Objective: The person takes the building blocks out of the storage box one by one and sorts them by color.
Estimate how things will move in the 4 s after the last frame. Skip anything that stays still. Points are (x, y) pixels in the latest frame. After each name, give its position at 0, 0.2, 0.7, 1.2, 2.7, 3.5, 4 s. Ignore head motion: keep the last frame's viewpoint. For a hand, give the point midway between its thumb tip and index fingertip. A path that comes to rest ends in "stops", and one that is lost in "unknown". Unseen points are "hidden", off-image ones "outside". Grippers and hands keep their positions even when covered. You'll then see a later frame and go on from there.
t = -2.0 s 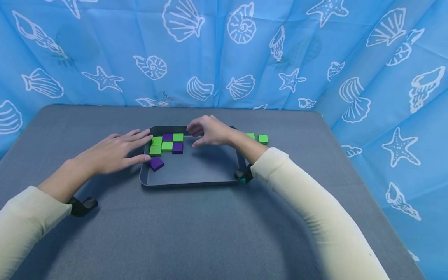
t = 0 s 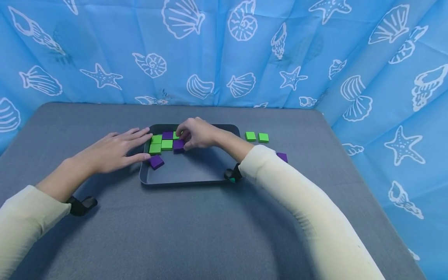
purple block: (178, 145) (184, 146) (223, 145) (257, 141) (295, 158) stops
right hand: (184, 143) (190, 143) (228, 144) (264, 140) (300, 156) (241, 130) (210, 133)

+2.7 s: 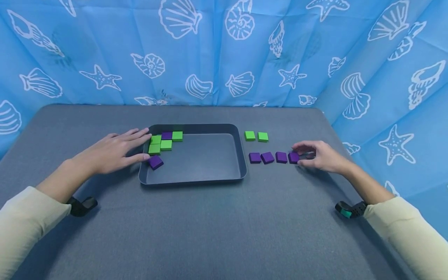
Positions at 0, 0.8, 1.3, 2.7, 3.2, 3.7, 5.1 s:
green block: (177, 136) (177, 136) (177, 136) (177, 138) (176, 139) (177, 139) (232, 124)
right hand: (299, 155) (240, 130) (209, 133) (184, 137) (182, 138) (183, 137) (239, 124)

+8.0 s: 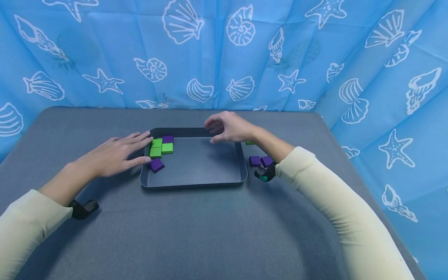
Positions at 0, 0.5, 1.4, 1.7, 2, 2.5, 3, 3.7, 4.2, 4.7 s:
purple block: (157, 165) (157, 165) (156, 165) (155, 166) (154, 166) (154, 164) (172, 156) (218, 138) (251, 142) (281, 147)
right hand: (212, 135) (182, 149) (161, 162) (160, 162) (159, 163) (159, 162) (176, 153) (224, 137) (257, 140) (286, 145)

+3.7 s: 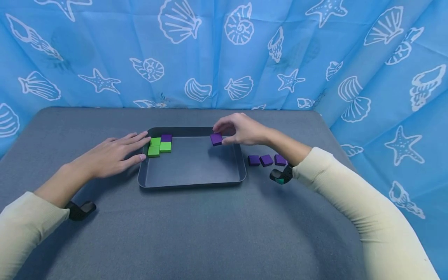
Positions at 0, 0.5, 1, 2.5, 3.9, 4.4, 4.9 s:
purple block: (216, 139) (250, 143) (279, 147) (305, 164) hidden (305, 165) (305, 165)
right hand: (222, 138) (256, 140) (285, 146) (310, 160) (208, 137) (185, 143) (174, 149)

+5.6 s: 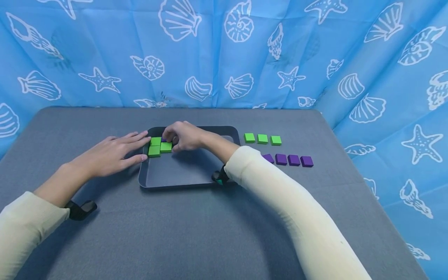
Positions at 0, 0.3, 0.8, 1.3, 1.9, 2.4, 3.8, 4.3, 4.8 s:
green block: (166, 147) (166, 148) (165, 150) (168, 150) (193, 141) (232, 131) (290, 138) stops
right hand: (171, 146) (171, 146) (170, 148) (173, 147) (199, 139) (238, 130) (296, 138) (297, 142) (292, 130)

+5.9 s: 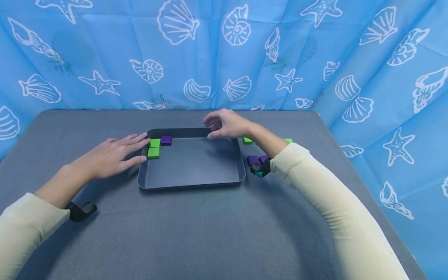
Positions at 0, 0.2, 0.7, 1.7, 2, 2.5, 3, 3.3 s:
right hand: (210, 130) (201, 132) (182, 138) (173, 140) stops

